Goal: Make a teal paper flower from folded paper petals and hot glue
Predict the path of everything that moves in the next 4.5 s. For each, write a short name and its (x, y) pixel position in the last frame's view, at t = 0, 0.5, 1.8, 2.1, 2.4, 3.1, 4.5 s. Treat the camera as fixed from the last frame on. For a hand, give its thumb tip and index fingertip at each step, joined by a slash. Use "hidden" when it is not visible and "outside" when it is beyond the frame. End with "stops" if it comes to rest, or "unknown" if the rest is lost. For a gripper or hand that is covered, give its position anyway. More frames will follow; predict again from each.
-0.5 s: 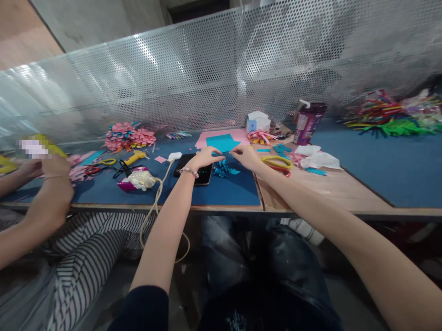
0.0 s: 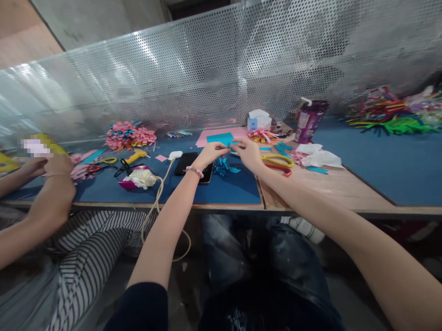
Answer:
right hand: (231, 146)/(231, 142) (230, 147)/(228, 143) (228, 145)/(233, 152) (229, 146)/(233, 152) (229, 147)/(232, 153) (229, 149)/(230, 152) (232, 150)/(233, 154)

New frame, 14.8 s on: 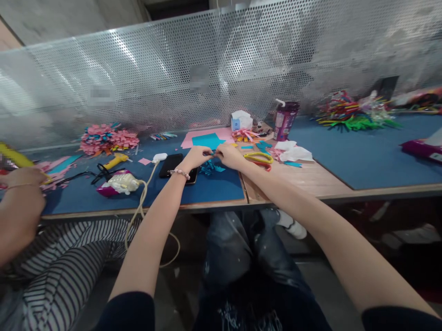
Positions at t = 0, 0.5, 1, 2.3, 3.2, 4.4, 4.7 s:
left hand: (213, 157)/(214, 157) (214, 158)/(214, 157) (214, 158)/(214, 158) (212, 154)/(209, 161) (214, 150)/(213, 150) (213, 153)/(216, 143) (213, 152)/(216, 144)

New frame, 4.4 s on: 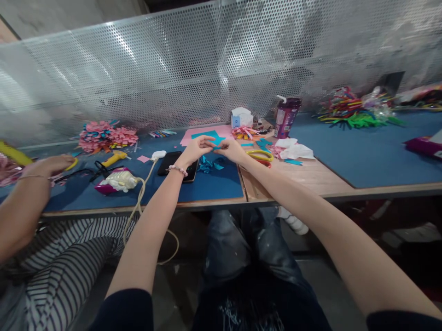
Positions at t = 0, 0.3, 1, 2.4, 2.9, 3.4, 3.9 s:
small teal paper petal: (217, 143) (217, 143) (216, 145) (213, 151) (214, 150) stops
left hand: (213, 150)/(215, 140) (212, 149)/(215, 141) (215, 150)/(217, 142) (208, 155)/(209, 155) stops
right hand: (213, 151)/(218, 152) (213, 151)/(219, 152) (213, 154)/(218, 154) (221, 151)/(222, 152) (221, 151)/(223, 152) (224, 152)/(224, 154) (226, 149)/(226, 153)

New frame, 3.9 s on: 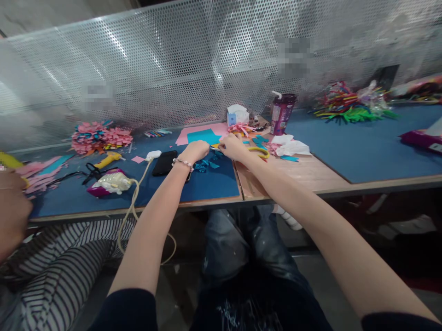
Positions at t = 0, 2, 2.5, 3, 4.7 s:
black smartphone: (188, 175) hidden (175, 169) (171, 164) (177, 165)

